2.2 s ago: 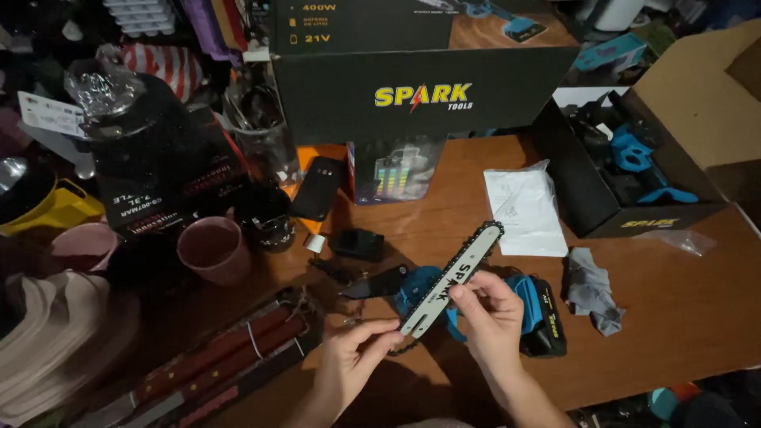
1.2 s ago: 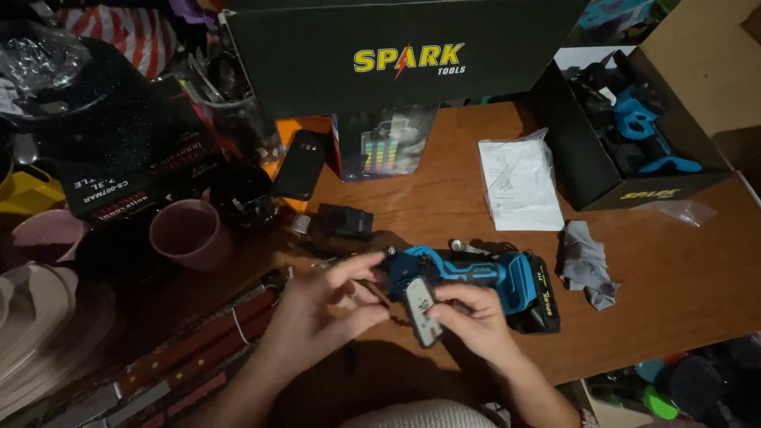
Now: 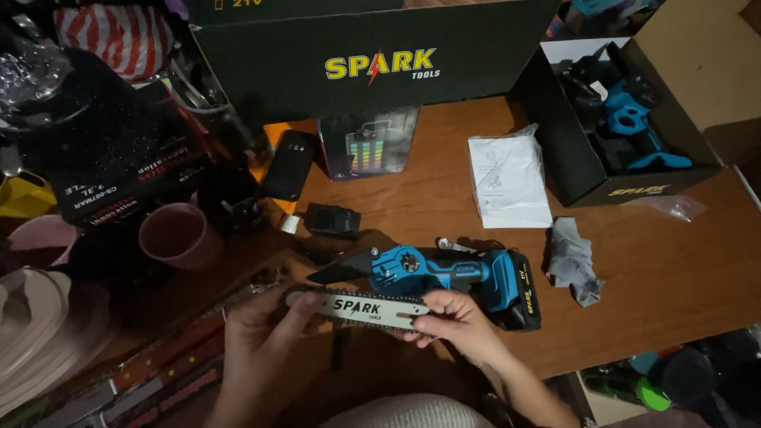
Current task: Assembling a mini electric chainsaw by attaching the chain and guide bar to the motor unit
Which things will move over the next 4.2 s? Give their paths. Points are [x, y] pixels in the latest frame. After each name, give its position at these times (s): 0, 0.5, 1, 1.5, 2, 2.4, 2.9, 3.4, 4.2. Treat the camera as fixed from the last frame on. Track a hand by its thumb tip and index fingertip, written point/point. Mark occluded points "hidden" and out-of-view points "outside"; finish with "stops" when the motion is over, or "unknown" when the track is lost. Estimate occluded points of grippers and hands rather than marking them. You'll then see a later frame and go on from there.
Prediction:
SPARK guide bar with chain: [359, 310] [364, 295] [370, 305] [365, 292] [346, 309] [355, 295] [359, 285] stops
left hand: [312, 299]/[319, 311] [309, 303]/[316, 306] [317, 320]/[318, 310] [317, 312]/[317, 295] [293, 330]/[291, 316] [304, 316]/[304, 303] [315, 305]/[309, 291] stops
right hand: [418, 323]/[416, 306] [429, 280]/[424, 270] [431, 286]/[429, 275] [428, 268]/[424, 261] [405, 281]/[402, 274] [413, 267]/[412, 256] [414, 257]/[415, 246] stops

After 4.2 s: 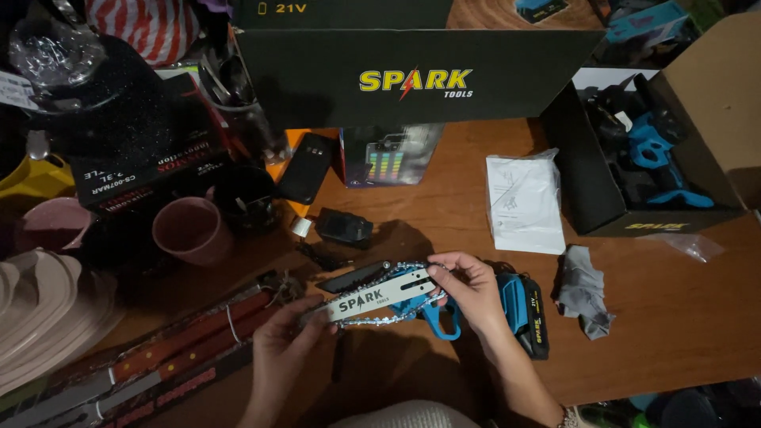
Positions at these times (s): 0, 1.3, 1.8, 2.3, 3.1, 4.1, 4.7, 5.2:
SPARK guide bar with chain: [372, 297] [376, 326] [380, 339] [375, 328] [398, 310] [413, 284] [395, 304] [354, 339]
left hand: [325, 316]/[323, 301] [337, 340]/[352, 321] [354, 341]/[373, 308] [359, 315]/[364, 283] [381, 330]/[379, 318] [384, 327]/[382, 303] [381, 335]/[375, 337] [383, 355]/[387, 341]
right hand: [431, 271]/[429, 261] [445, 298]/[436, 284] [411, 345]/[405, 326] [405, 343]/[403, 331] [395, 340]/[399, 327] [405, 330]/[408, 311] [405, 334]/[404, 325] [401, 350]/[396, 336]

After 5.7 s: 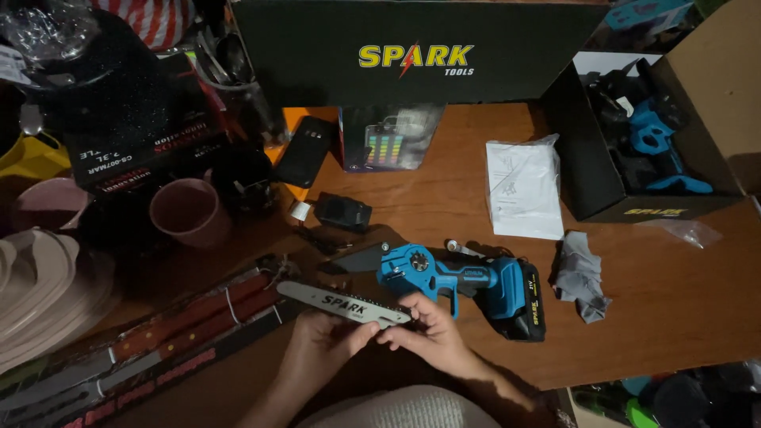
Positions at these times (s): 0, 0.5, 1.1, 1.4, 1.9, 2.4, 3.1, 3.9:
SPARK guide bar with chain: [345, 306] [338, 296] [351, 305] [361, 310] [361, 318] [369, 301] [363, 291] [364, 292]
left hand: [373, 328]/[376, 331] [373, 322]/[373, 319] [359, 338]/[344, 271] [315, 319]/[307, 278] [337, 334]/[344, 301] [358, 323]/[355, 287] [350, 312]/[348, 277] [351, 315]/[349, 277]
right hand: [389, 335]/[394, 314] [392, 337]/[391, 293] [409, 343]/[402, 299] [428, 333]/[411, 292] [426, 333]/[405, 297] [424, 302]/[406, 268] [413, 292]/[400, 259] [413, 291]/[398, 260]

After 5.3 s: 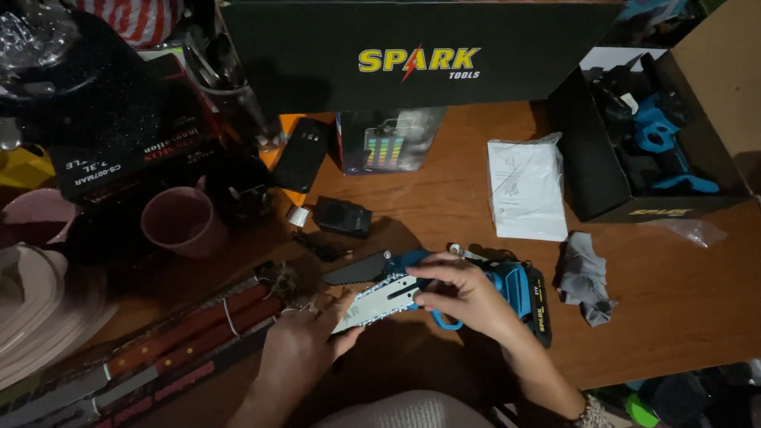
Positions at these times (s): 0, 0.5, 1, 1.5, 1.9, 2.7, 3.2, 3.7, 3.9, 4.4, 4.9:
SPARK guide bar with chain: [367, 307] [374, 297] [373, 292] [372, 290] [372, 291] [370, 292] [367, 294] [363, 296] stops
left hand: [358, 329]/[353, 292] [367, 318]/[359, 282] [368, 315]/[359, 277] [361, 313]/[354, 279] [364, 315]/[354, 279] [358, 320]/[351, 280] [360, 316]/[349, 280] [360, 315]/[349, 281] [359, 316]/[350, 282] stops
right hand: [417, 300]/[406, 273] [424, 292]/[415, 262] [426, 285]/[417, 256] [432, 264]/[422, 250] [432, 258]/[428, 249] [433, 283]/[422, 259] [408, 269]/[394, 250] [353, 272]/[345, 267] [350, 270]/[352, 275] [353, 243]/[353, 248] [406, 289]/[400, 247]

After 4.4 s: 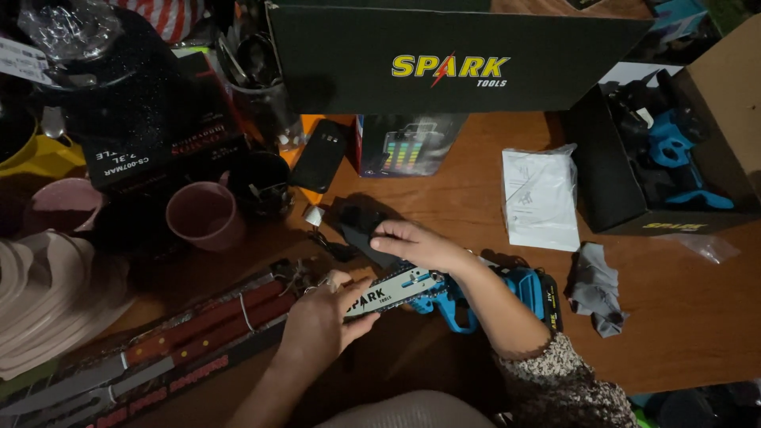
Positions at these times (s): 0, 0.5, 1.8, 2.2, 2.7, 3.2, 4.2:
right hand: [373, 242]/[372, 248] [427, 288]/[421, 248] [427, 302]/[420, 265] [414, 305]/[416, 264] [412, 304]/[414, 258] [413, 308]/[412, 265] [415, 258]/[418, 258]

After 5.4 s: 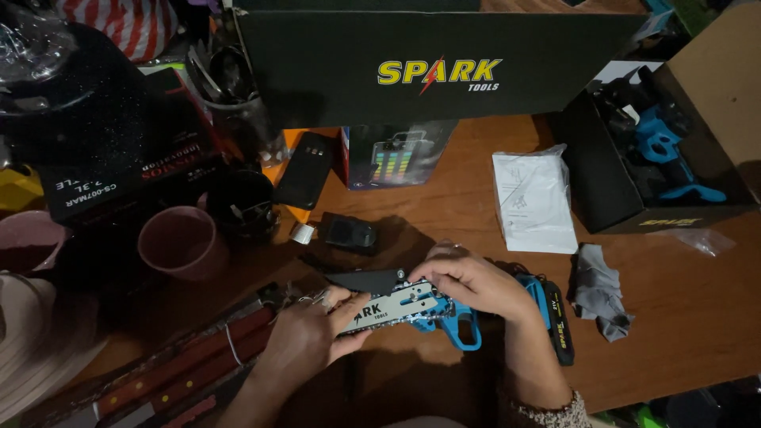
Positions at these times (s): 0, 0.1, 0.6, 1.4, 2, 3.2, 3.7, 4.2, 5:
right hand: [431, 280]/[409, 278] [429, 279]/[407, 278] [427, 282]/[401, 283] [416, 287]/[398, 286] [418, 287]/[398, 285] [444, 297]/[446, 282] [449, 278]/[458, 288] [448, 278]/[458, 284] [399, 328]/[400, 286]

